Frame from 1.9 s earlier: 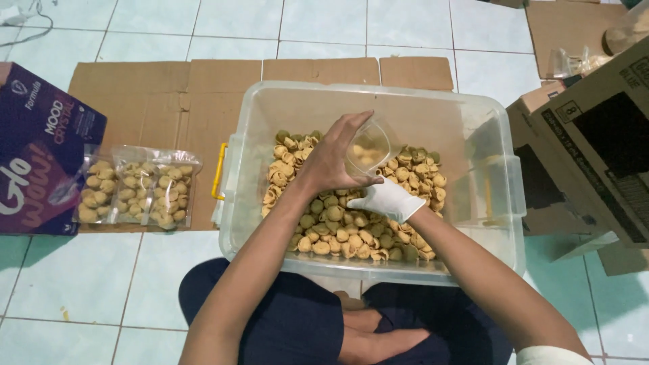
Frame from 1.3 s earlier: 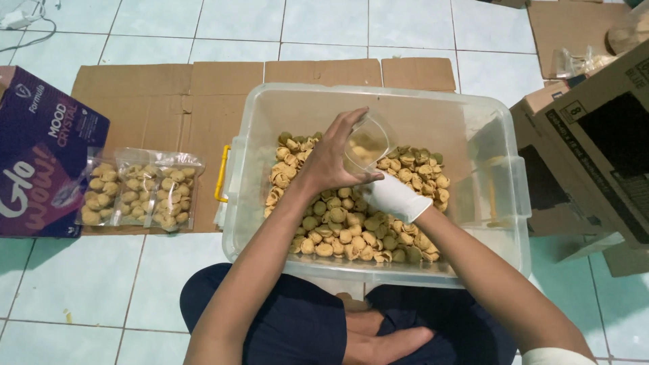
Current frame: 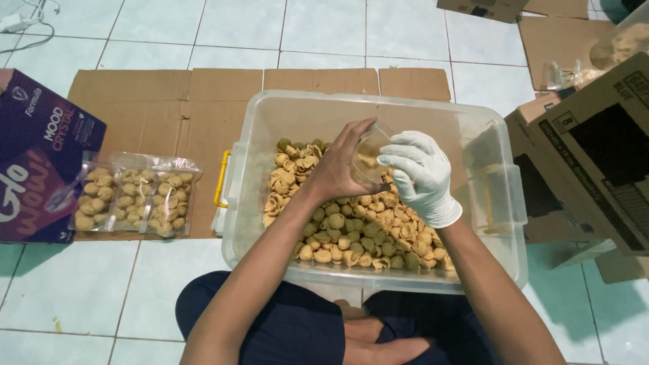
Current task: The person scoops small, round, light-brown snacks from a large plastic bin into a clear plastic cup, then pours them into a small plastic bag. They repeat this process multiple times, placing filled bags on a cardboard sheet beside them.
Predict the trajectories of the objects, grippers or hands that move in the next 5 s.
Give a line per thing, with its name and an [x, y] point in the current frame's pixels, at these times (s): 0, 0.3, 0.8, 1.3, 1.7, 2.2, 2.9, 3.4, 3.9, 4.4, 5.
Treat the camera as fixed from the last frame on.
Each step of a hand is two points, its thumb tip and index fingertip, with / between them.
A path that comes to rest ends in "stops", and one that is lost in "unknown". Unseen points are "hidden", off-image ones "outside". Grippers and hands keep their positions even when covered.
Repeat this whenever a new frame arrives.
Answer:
round light-brown snack: hidden hidden hidden [412, 128] [419, 139] [399, 143] [386, 150] hidden hidden hidden hidden
right hand: [393, 173]/[381, 155] [438, 126]/[423, 115] [388, 210]/[385, 202] [410, 138]/[414, 121] [412, 143]/[429, 131] [399, 150]/[410, 143] [387, 156]/[393, 156] [420, 148]/[401, 145] [382, 176]/[369, 160] [373, 182]/[365, 157] [366, 176]/[362, 156]

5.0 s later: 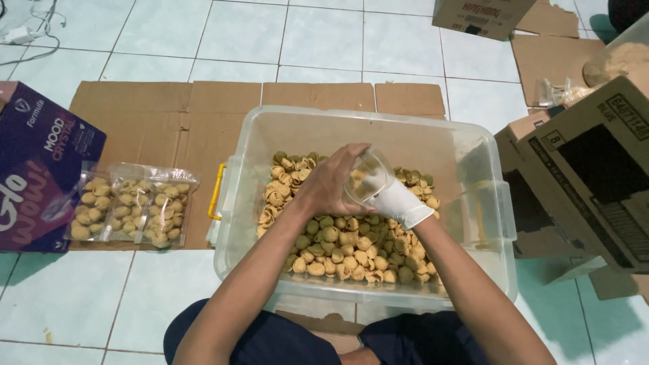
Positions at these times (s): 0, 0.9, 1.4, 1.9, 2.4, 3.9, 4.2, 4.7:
round light-brown snack: hidden [405, 155] [382, 164] hidden hidden hidden hidden hidden
left hand: [375, 207]/[374, 144] [375, 204]/[371, 136] [375, 204]/[372, 137] [377, 206]/[373, 137] [376, 205]/[373, 137] [383, 201]/[379, 133] [377, 199]/[370, 135] [378, 198]/[369, 132]
right hand: [360, 192]/[356, 173] [400, 157]/[403, 135] [377, 171]/[388, 168] [409, 157]/[399, 150] [395, 197]/[400, 187] [386, 198]/[390, 190] [376, 188]/[373, 176] [382, 164]/[378, 141]

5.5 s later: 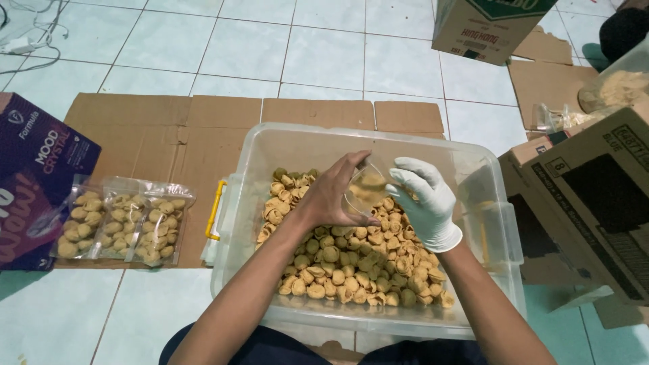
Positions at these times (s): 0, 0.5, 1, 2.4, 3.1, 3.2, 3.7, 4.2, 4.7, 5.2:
round light-brown snack: hidden hidden hidden hidden hidden hidden [415, 163] [403, 173] [387, 185] [373, 180]
right hand: [387, 182]/[396, 171] [390, 179]/[401, 177] [397, 193]/[390, 162] [400, 212]/[400, 200] [390, 184]/[388, 168] [388, 181]/[386, 162] [405, 165]/[415, 148] [391, 177]/[414, 167] [374, 192]/[394, 187] [381, 185]/[392, 190]

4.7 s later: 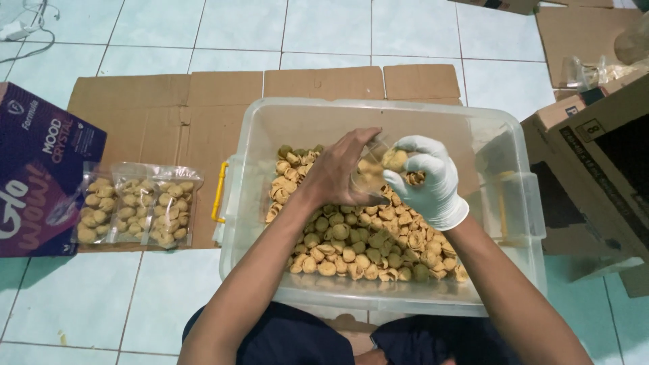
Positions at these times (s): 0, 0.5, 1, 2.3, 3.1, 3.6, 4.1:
round light-brown snack: [394, 159] [380, 154] hidden hidden hidden hidden hidden
round light-brown snack: hidden hidden hidden hidden [414, 121] [388, 147] hidden
right hand: [381, 167]/[402, 161] [388, 160]/[400, 164] [432, 134]/[426, 151] [377, 191]/[376, 181] [409, 128]/[415, 101] [381, 157]/[401, 157] [383, 162]/[402, 159]

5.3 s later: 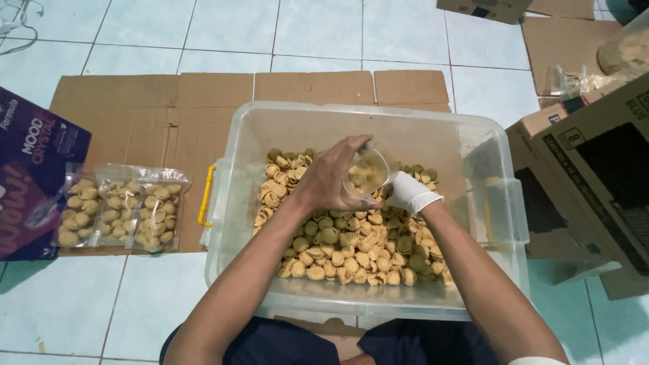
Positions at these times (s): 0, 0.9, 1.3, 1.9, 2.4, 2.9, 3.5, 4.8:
round light-brown snack: hidden [407, 141] [405, 161] [389, 163] hidden hidden hidden hidden
right hand: [385, 203]/[386, 191] [400, 147]/[405, 120] [388, 174]/[414, 157] [375, 170]/[398, 167] [378, 167]/[390, 165] [419, 138]/[422, 154] [387, 172]/[388, 169] [371, 180]/[373, 167]

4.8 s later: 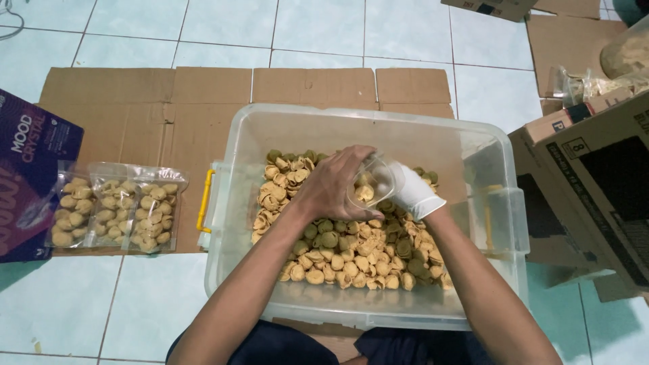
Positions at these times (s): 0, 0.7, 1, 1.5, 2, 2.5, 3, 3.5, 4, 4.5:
round light-brown snack: hidden [410, 162] [390, 181] [367, 188] hidden hidden hidden hidden hidden hidden
round light-brown snack: hidden hidden hidden hidden hidden hidden hidden hidden [393, 145] [467, 151]
right hand: [371, 186]/[374, 172] [408, 173]/[421, 152] [378, 202]/[398, 181] [373, 197]/[375, 176] [441, 139]/[434, 155] [415, 142]/[421, 160] [381, 199]/[389, 193] [372, 197]/[383, 191] [391, 148]/[385, 135] [454, 145]/[478, 135]

